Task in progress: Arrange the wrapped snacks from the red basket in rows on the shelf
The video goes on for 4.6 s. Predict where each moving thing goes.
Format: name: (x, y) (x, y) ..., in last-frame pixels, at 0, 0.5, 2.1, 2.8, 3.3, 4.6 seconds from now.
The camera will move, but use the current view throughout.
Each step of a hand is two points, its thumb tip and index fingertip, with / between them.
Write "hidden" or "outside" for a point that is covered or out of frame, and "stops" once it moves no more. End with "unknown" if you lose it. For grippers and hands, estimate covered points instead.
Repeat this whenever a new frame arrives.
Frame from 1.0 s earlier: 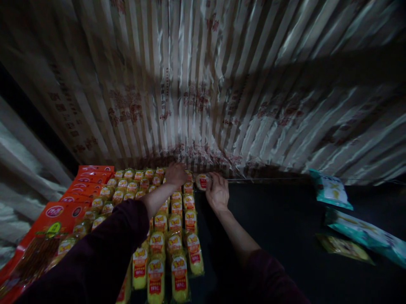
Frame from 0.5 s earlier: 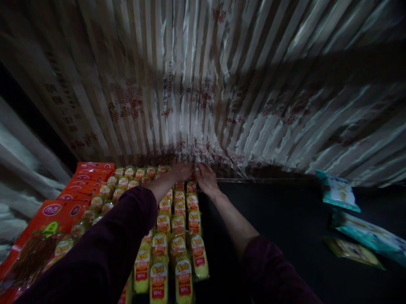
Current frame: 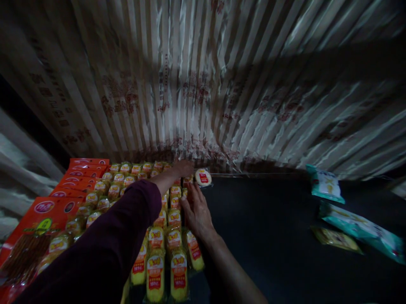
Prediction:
right hand: (184, 198)/(189, 184) (184, 198)/(188, 185) (192, 183)/(189, 176) (191, 179)/(187, 175) (190, 181)/(186, 176) (210, 234)/(201, 214)

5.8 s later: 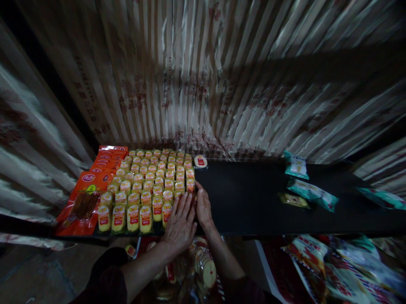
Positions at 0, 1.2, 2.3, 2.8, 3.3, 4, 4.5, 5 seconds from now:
round white wrapped cake with red label: hidden hidden outside (169, 296) (176, 287) (177, 296) (181, 291) (190, 282)
right hand: (202, 190)/(195, 184) (196, 276)/(191, 265) (186, 298)/(185, 291) (188, 290)/(187, 277) (185, 296)/(185, 278) (187, 294)/(186, 281) (189, 296)/(188, 283) (196, 291)/(195, 280)

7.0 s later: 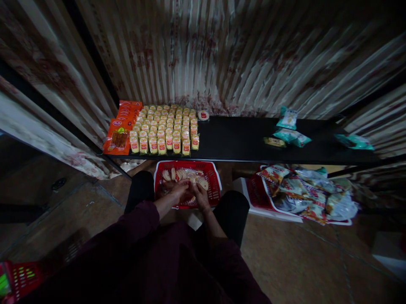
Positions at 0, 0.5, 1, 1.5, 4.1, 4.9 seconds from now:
round white wrapped cake with red label: (192, 182) (195, 183) (200, 180) (211, 163) (207, 119) (206, 118)
right hand: (194, 185)/(191, 184) (203, 183)/(198, 184) (205, 180)/(202, 177) (217, 164)/(215, 162) (210, 122)/(209, 121) (210, 117)/(209, 117)

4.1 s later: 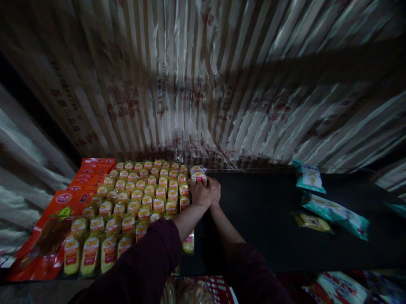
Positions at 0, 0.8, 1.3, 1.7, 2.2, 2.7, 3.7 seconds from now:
right hand: (204, 183)/(203, 179) (204, 177)/(202, 174) (207, 180)/(209, 175) (213, 194)/(211, 188) (205, 234)/(202, 222) (197, 243)/(194, 228) (202, 204)/(194, 195)

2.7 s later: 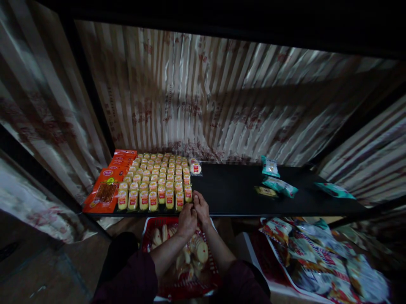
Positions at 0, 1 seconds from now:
left hand: (193, 211)/(196, 206) (192, 202)/(197, 197)
right hand: (196, 196)/(193, 192) (199, 176)/(193, 175)

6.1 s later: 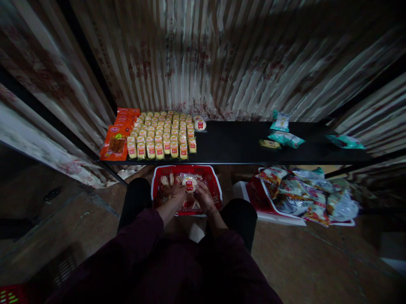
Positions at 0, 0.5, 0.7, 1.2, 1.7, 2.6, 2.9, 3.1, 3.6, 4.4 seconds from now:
round white wrapped cake with red label: (189, 184) (190, 184) (190, 184) (184, 184) (186, 183) (194, 181) (195, 183) (196, 182) (205, 177) (213, 156)
right hand: (196, 186)/(196, 183) (193, 188)/(193, 182) (189, 190)/(188, 183) (191, 185)/(190, 181) (194, 184)/(194, 182) (193, 184)/(193, 180) (202, 182)/(197, 180) (203, 180)/(198, 180) (212, 176)/(206, 180) (222, 155)/(220, 157)

